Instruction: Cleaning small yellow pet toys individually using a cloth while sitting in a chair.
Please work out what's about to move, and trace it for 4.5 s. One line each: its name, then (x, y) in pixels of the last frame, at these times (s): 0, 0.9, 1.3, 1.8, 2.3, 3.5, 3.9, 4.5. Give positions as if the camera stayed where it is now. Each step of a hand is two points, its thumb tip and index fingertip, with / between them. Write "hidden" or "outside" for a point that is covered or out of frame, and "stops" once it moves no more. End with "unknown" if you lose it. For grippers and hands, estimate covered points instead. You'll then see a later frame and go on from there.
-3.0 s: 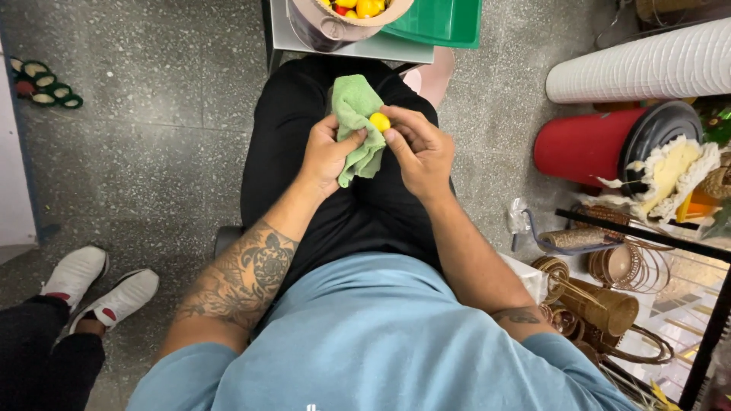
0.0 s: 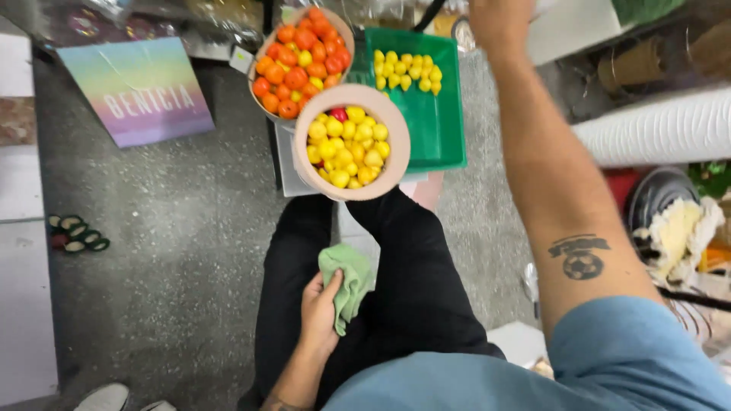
light green cloth: (348, 281) (355, 271) (379, 270) (382, 269) (388, 271) (385, 289) stops
small yellow toy: hidden hidden (423, 244) (407, 283) (415, 283) hidden (411, 287) (415, 288)
left hand: (340, 271)/(344, 262) (341, 260)/(352, 256) (367, 255)/(373, 250) (390, 260)/(388, 252) (399, 261)/(395, 258) (391, 266)/(392, 272) stops

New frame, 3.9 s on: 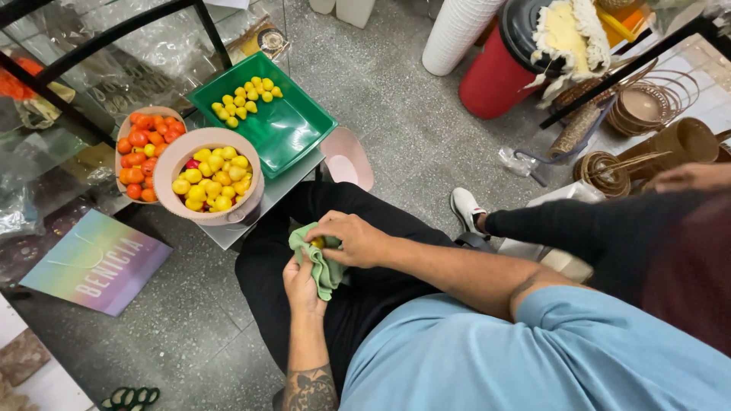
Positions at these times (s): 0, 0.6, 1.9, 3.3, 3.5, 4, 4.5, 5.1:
right hand: (321, 247)/(306, 239) (321, 245)/(306, 238) (319, 249)/(303, 241) (320, 241)/(303, 231) (315, 249)/(302, 239) (313, 249)/(306, 241) (311, 253)/(305, 240) (303, 258)/(302, 240)

